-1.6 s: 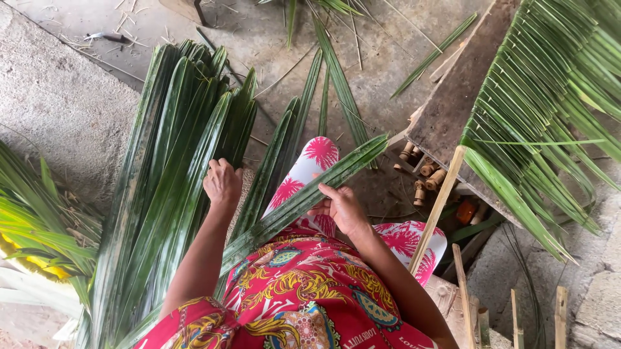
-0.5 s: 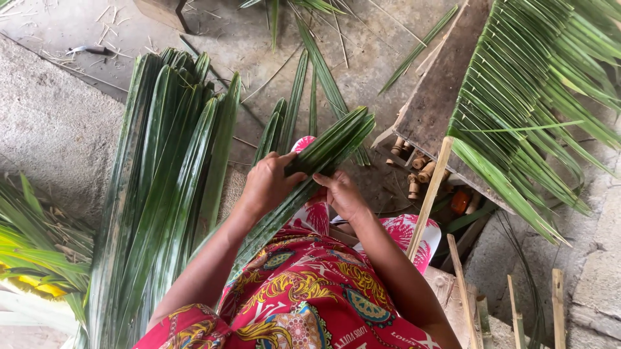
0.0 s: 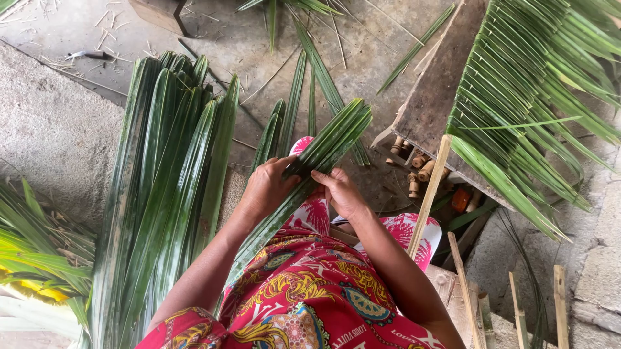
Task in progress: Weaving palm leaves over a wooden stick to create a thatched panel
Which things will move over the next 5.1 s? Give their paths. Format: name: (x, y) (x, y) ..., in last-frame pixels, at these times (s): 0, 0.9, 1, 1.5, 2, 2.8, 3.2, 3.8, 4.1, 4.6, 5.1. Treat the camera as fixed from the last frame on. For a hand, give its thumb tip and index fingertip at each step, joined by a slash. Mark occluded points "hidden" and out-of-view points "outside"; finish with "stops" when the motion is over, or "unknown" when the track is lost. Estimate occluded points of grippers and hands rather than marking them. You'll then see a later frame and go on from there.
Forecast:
left hand: (299, 178)/(297, 158) (299, 181)/(299, 161) (299, 181)/(299, 160) (304, 182)/(303, 160) (303, 182)/(302, 160) (305, 180)/(304, 159) (306, 179)/(305, 159) (308, 177)/(308, 156) (306, 175)/(306, 153) (308, 177)/(308, 157) (311, 179)/(311, 160)
right hand: (308, 170)/(306, 169) (317, 167)/(315, 169) (316, 168)/(314, 168) (312, 169)/(313, 164) (311, 169)/(312, 164) (314, 170)/(316, 165) stops

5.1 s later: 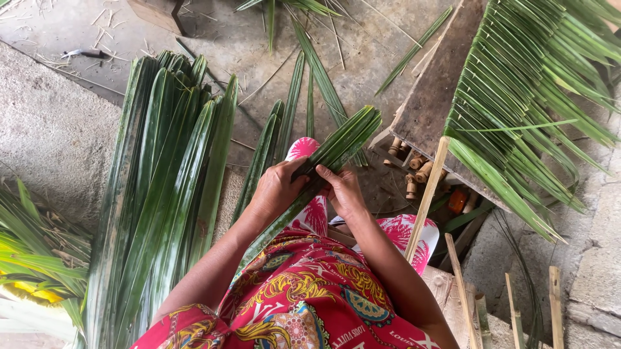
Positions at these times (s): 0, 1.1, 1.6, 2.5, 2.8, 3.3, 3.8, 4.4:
bunch of long green palm leaves: (289, 210) (369, 166) (441, 90) (383, 137) (397, 153) (382, 161) (390, 149) (393, 137)
left hand: (309, 179)/(309, 160) (351, 182)/(342, 142) (383, 205)/(388, 175) (375, 217)/(384, 198) (373, 217)/(380, 200) (387, 211)/(397, 195) (426, 185)/(438, 170) (438, 170)/(450, 150)
right hand: (316, 166)/(318, 165) (444, 127)/(461, 121) (593, 203)/(585, 202) (490, 214)/(485, 207) (493, 223)/(492, 218) (474, 201)/(469, 201) (467, 179)/(459, 182) (464, 171)/(456, 176)

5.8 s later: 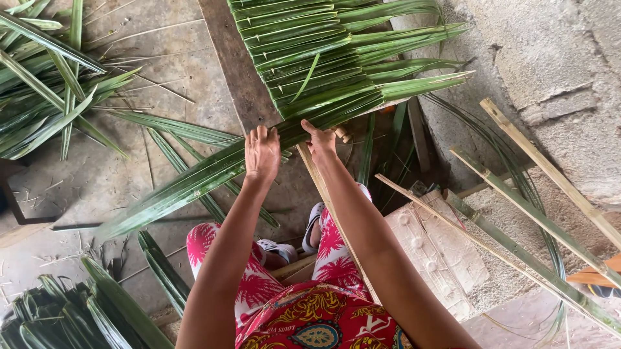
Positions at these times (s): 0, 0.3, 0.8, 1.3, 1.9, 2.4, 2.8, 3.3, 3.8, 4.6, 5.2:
bunch of long green palm leaves: (241, 157) (238, 161) (260, 157) (336, 112) (354, 115) (358, 104) (361, 105) (359, 106) (370, 127) stops
left hand: (276, 137)/(274, 132) (278, 137)/(274, 138) (291, 129)/(285, 144) (297, 123)/(289, 135) (296, 122)/(293, 132) (296, 122)/(294, 129) (296, 122)/(294, 129) (296, 120)/(293, 133) (287, 120)/(284, 123) (277, 127)/(284, 132) (273, 136)/(298, 127)
right hand: (299, 120)/(310, 126) (299, 120)/(311, 127) (301, 122)/(311, 129) (299, 124)/(308, 132) (306, 129)/(313, 158) (328, 106)/(335, 120) (338, 103)/(336, 119) (337, 107)/(338, 118) (341, 121)/(342, 131) (342, 123)/(345, 134) (345, 124)/(352, 138)

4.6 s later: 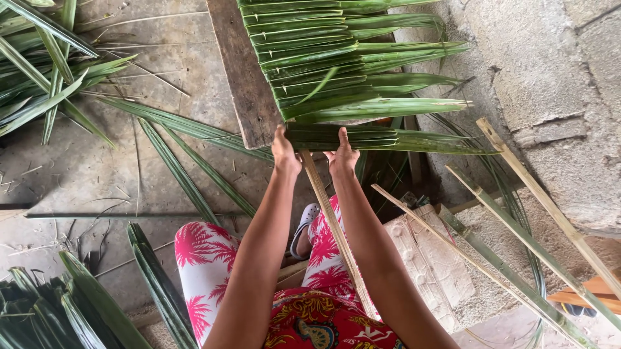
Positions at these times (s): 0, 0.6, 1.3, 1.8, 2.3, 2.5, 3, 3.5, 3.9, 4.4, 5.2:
bunch of long green palm leaves: (374, 139) (373, 141) (375, 142) (373, 129) (371, 126) (368, 122) (369, 117) (365, 116) (368, 118) (370, 120) (366, 115)
left hand: (280, 131)/(285, 136) (277, 140)/(302, 134) (290, 124)/(289, 125) (289, 143)/(304, 144) (294, 143)/(304, 147) (292, 141)/(304, 144) (290, 139)/(302, 140) (297, 120)/(286, 125) (295, 123)/(287, 125) (299, 123)/(290, 123) (301, 118)/(293, 120)
right hand: (344, 131)/(346, 143) (347, 134)/(352, 148) (349, 133)/(351, 146) (347, 122)/(352, 135) (346, 118)/(352, 132) (345, 116)/(350, 128) (343, 110)/(348, 124) (338, 117)/(337, 126) (336, 115)/(336, 125) (339, 114)/(339, 125) (304, 111)/(311, 122)

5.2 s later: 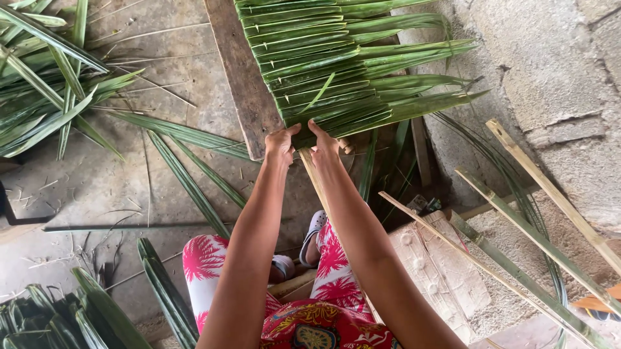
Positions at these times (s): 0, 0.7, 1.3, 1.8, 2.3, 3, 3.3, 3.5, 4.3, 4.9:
thin green stitching strip: (321, 92) (302, 91) (300, 117) (303, 121) (306, 123) (303, 115) stops
left hand: (303, 123)/(296, 126) (288, 65)/(289, 50) (299, 113)/(299, 113) (302, 116)/(304, 116) (304, 117)/(302, 120) (303, 131)/(304, 124) (305, 148)/(307, 150) (288, 154)/(288, 141) (298, 140)/(303, 138) (300, 139)/(306, 140)

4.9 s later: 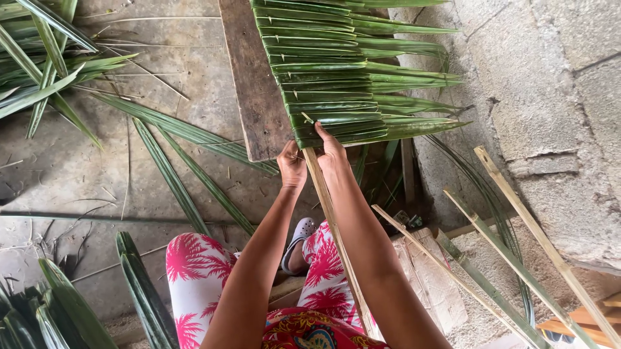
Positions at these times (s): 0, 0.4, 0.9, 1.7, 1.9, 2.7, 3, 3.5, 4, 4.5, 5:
thin green stitching strip: (307, 118) (305, 118) (303, 118) (314, 149) (314, 150) (313, 143) (319, 147) (329, 152) stops
left hand: (302, 142)/(307, 145) (299, 142)/(304, 140) (313, 130)/(309, 132) (336, 171)/(339, 171) (338, 174)/(341, 173) (349, 191)/(343, 163) (302, 234)/(293, 211) (273, 233)/(275, 231) (269, 246)/(272, 245) (134, 331)/(130, 327) (142, 328)/(139, 326)
right hand: (310, 117)/(310, 126) (310, 117)/(311, 128) (313, 122)/(315, 133) (304, 118)/(315, 138) (307, 119)/(319, 139) (307, 135)/(326, 129) (323, 142)/(307, 149) (331, 198)/(322, 189) (330, 199)/(323, 190) (336, 194)/(328, 185) (337, 196)/(327, 188)

